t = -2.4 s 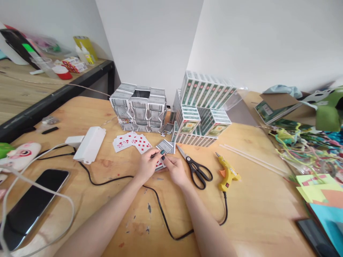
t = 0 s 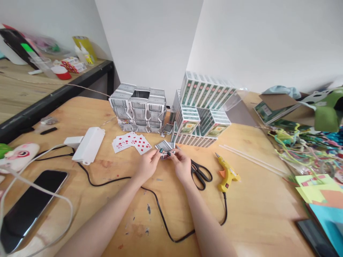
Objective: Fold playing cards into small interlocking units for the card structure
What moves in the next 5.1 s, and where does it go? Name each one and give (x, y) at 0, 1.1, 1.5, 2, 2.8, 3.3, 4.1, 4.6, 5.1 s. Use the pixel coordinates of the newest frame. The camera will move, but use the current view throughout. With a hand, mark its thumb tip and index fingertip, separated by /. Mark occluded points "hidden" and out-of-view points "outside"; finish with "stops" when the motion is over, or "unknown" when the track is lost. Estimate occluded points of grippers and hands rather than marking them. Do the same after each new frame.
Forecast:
right hand: (171, 154)/(170, 153) (170, 155)/(168, 153) (172, 155)/(168, 154) (170, 156)/(168, 155) (170, 158)/(164, 153) (170, 158)/(163, 154) (170, 155)/(167, 156) (172, 155)/(167, 156) (171, 159)/(163, 154)

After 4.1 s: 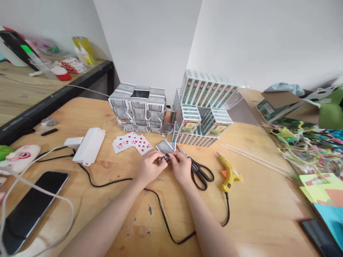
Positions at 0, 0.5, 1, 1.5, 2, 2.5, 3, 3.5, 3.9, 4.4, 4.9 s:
left hand: (162, 159)/(165, 158) (164, 157)/(165, 156) (165, 155)/(164, 156) (162, 158)/(165, 155) (160, 158)/(165, 153) (163, 156)/(165, 153) (160, 156)/(164, 152) (160, 158)/(165, 153) (160, 156)/(164, 152) (159, 155)/(164, 148) (163, 157)/(164, 145)
right hand: (171, 155)/(168, 156) (173, 155)/(167, 156) (172, 159)/(163, 154) (169, 157)/(165, 155) (170, 157)/(164, 156) (169, 157)/(165, 155) (170, 157)/(167, 154) (169, 157)/(167, 155) (171, 157)/(166, 155) (174, 156)/(171, 152) (172, 155)/(171, 150)

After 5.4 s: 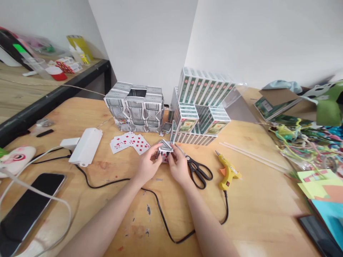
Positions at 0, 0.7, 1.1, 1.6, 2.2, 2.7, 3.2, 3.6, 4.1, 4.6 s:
left hand: (162, 156)/(163, 144) (155, 152)/(161, 142) (158, 153)/(163, 147) (157, 152)/(162, 149) (155, 151)/(156, 144) (167, 161)/(170, 154) (166, 160)/(171, 159) (165, 162)/(168, 163) (164, 163)/(168, 164) (166, 165)/(169, 168)
right hand: (170, 155)/(169, 144) (170, 152)/(169, 148) (170, 153)/(167, 152) (169, 154)/(166, 150) (176, 148)/(171, 149) (174, 150)/(171, 145) (175, 150)/(171, 146) (175, 150)/(170, 146) (170, 158)/(170, 145) (168, 162)/(173, 146)

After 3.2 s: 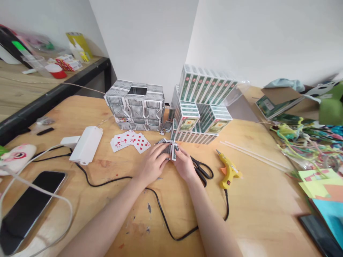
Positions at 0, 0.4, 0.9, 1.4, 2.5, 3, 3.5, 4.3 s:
left hand: (167, 159)/(172, 158) (165, 160)/(168, 162) (165, 162)/(169, 163) (166, 164)/(170, 166) (163, 156)/(161, 145) (163, 155)/(164, 146) stops
right hand: (176, 149)/(171, 145) (176, 149)/(170, 144) (170, 157)/(171, 144) (169, 160)/(174, 144) (168, 156)/(176, 144) (162, 163)/(168, 146) (161, 164)/(167, 146) (163, 159)/(170, 142)

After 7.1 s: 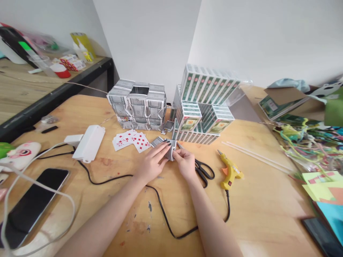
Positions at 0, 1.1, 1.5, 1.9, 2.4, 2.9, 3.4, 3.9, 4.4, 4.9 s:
left hand: (166, 158)/(172, 146) (163, 158)/(175, 151) (161, 156)/(173, 149) (170, 159)/(174, 146) (166, 159)/(177, 149) (170, 164)/(180, 159) (174, 168)/(182, 165) (175, 171)/(182, 167) (173, 170)/(181, 163) (175, 170)/(181, 164)
right hand: (172, 151)/(172, 155) (172, 152)/(170, 148) (173, 151)/(170, 146) (171, 154)/(171, 147) (172, 155)/(172, 150) (178, 148)/(175, 148) (180, 148)/(175, 147) (179, 148)/(175, 149) (178, 148)/(173, 145) (176, 149)/(170, 148)

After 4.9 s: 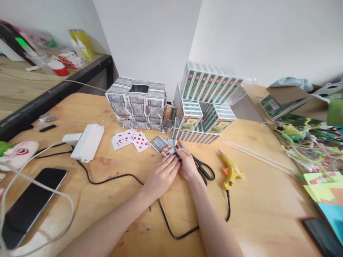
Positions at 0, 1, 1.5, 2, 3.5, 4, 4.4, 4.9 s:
folded playing card unit: (170, 152) (170, 151) (160, 149) (159, 150) (157, 150) (166, 150) (162, 148) (163, 150)
left hand: (175, 170)/(181, 164) (169, 154)/(173, 147) (165, 155)/(168, 140) (165, 155)/(168, 143) (156, 144)/(157, 140) (164, 151)/(165, 149) (158, 147)/(159, 147) (159, 147)/(160, 148)
right hand: (176, 148)/(170, 148) (176, 151)/(172, 141) (161, 162)/(156, 147) (159, 163)/(156, 147) (166, 160)/(158, 148) (171, 155)/(172, 144) (181, 147)/(173, 143) (192, 151)/(179, 143)

